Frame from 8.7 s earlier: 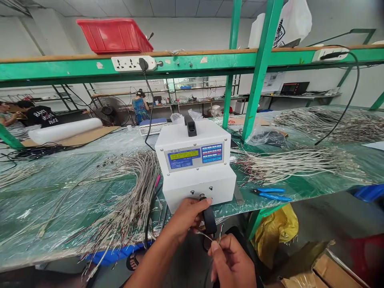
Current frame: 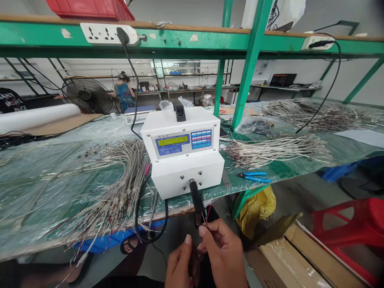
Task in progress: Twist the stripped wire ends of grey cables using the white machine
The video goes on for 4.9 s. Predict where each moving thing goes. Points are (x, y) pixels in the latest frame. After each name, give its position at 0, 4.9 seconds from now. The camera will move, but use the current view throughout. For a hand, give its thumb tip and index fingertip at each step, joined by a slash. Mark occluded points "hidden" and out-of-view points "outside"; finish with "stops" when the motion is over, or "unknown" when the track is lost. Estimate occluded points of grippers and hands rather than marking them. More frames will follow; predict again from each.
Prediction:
left hand: (192, 233)/(194, 269) (192, 184)/(186, 201)
right hand: (201, 226)/(202, 235) (205, 224)/(203, 243)

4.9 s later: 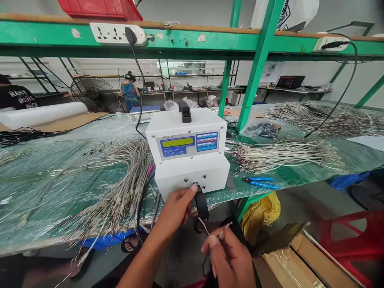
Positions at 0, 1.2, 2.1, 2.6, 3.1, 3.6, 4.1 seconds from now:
grey cable with stripped wire ends: (215, 239) (209, 230) hidden hidden (208, 235) (208, 226) (207, 228)
left hand: (197, 188)/(189, 206) (191, 230)/(195, 260) (211, 253)/(219, 263) (194, 188)/(190, 209) (203, 186)/(191, 202) (204, 187)/(193, 203) (180, 208)/(190, 239)
right hand: (209, 232)/(207, 252) (204, 228)/(205, 240) unknown

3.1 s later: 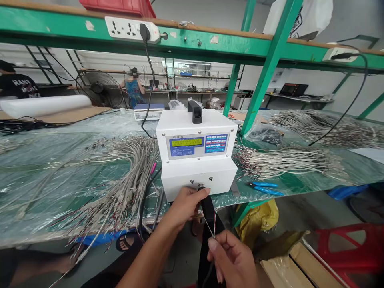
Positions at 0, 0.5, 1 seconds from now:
grey cable with stripped wire ends: (214, 238) (214, 229) (213, 231)
left hand: (210, 187)/(196, 203) (211, 188)/(199, 205) (186, 209)/(194, 241)
right hand: (211, 236)/(211, 255) (210, 227)/(211, 243) (210, 229)/(211, 244)

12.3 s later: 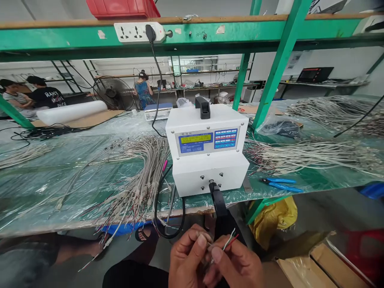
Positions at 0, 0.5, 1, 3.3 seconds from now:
grey cable with stripped wire ends: (220, 251) (233, 235) (227, 224) (246, 277)
left hand: (205, 236)/(206, 249) (204, 195)/(204, 212) (223, 185)/(213, 201) (241, 251)/(234, 272)

